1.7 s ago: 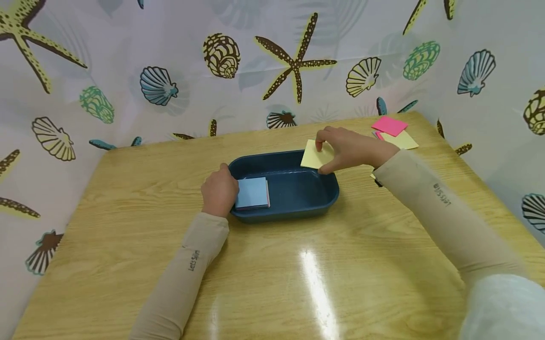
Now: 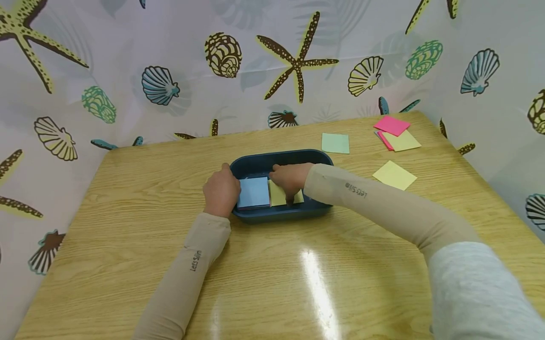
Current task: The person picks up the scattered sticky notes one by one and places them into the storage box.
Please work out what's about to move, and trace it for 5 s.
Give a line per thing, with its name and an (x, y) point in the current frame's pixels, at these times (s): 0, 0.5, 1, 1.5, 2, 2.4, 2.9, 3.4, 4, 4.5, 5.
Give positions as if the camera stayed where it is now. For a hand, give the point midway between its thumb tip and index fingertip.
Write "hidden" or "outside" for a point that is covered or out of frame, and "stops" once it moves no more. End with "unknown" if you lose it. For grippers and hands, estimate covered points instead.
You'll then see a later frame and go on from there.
yellow sticky note: (395, 176) (395, 176) (395, 176) (395, 176) (394, 176) (394, 176) (393, 175) (387, 166) (319, 147) (290, 178) (284, 190)
right hand: (281, 193) (275, 186) (340, 154) (375, 162) (386, 173) (387, 174) (388, 174) (383, 168) (319, 155) (292, 181) (283, 188)

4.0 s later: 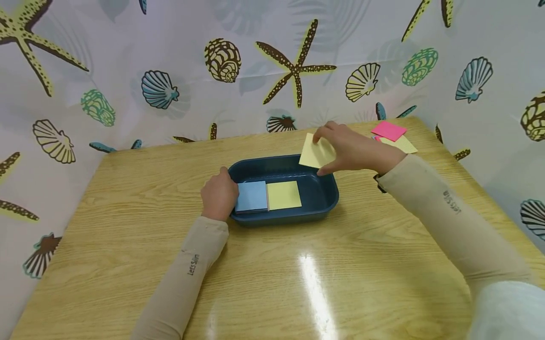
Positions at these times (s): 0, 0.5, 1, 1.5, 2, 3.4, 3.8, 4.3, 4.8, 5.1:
yellow sticky note: (317, 152) (288, 182) (282, 194) stops
right hand: (317, 160) (290, 185) (281, 192) (280, 194) (280, 196) (327, 135) (330, 141) (327, 148) (330, 148) (330, 151)

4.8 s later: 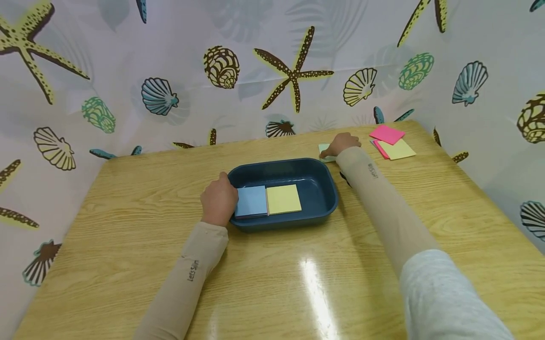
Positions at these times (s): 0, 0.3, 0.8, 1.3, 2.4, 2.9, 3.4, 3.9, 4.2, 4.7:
light green sticky note: (328, 152) (328, 152) (330, 154) (320, 138) (281, 200) (280, 200) (285, 199) stops
right hand: (329, 152) (329, 155) (331, 157) (321, 146) (280, 197) (279, 197) (277, 197) (318, 155) (362, 141) (381, 135)

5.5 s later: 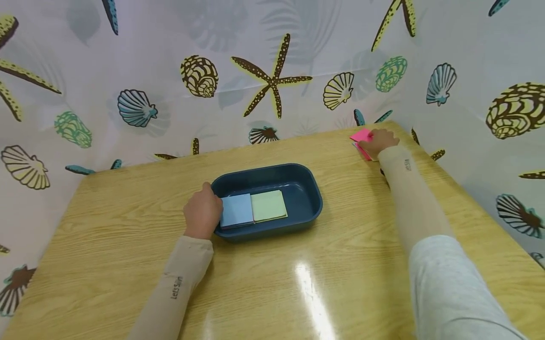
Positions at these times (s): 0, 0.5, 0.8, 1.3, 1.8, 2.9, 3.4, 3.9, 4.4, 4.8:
pink sticky note: (364, 137) (362, 143) (359, 148) (354, 146) (328, 147) (264, 202) (265, 206) stops
right hand: (361, 141) (359, 151) (357, 154) (350, 149) (325, 149) (267, 200) (267, 206) (266, 208) (265, 193) (322, 147)

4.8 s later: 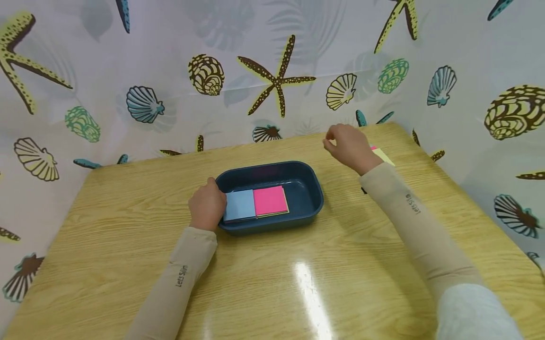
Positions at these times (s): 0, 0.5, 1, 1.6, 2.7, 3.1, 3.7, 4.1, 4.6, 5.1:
yellow sticky note: (381, 156) (367, 157) (368, 158) (367, 159) (321, 153) (291, 172) (273, 195) (269, 200) stops
right hand: (324, 145) (362, 161) (364, 164) (363, 166) (323, 157) (292, 175) (278, 197) (271, 199) (268, 199) (266, 201)

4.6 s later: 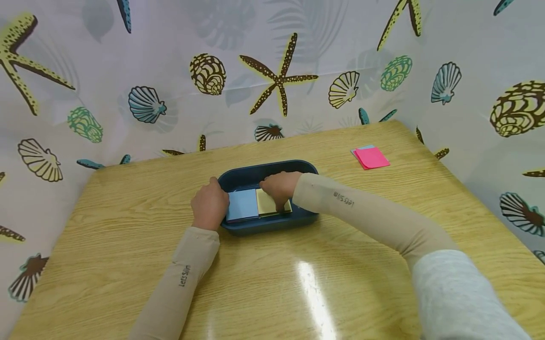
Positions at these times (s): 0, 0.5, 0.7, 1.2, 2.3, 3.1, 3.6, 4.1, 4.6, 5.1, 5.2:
pink sticky note: (372, 158) (372, 158) (372, 158) (372, 158) (372, 158) (367, 157) (367, 155) (367, 154) (351, 144) (317, 142) (308, 146)
right hand: (271, 199) (269, 200) (268, 200) (270, 201) (362, 151) (365, 161) (366, 159) (366, 162) (353, 158) (319, 151) (310, 154)

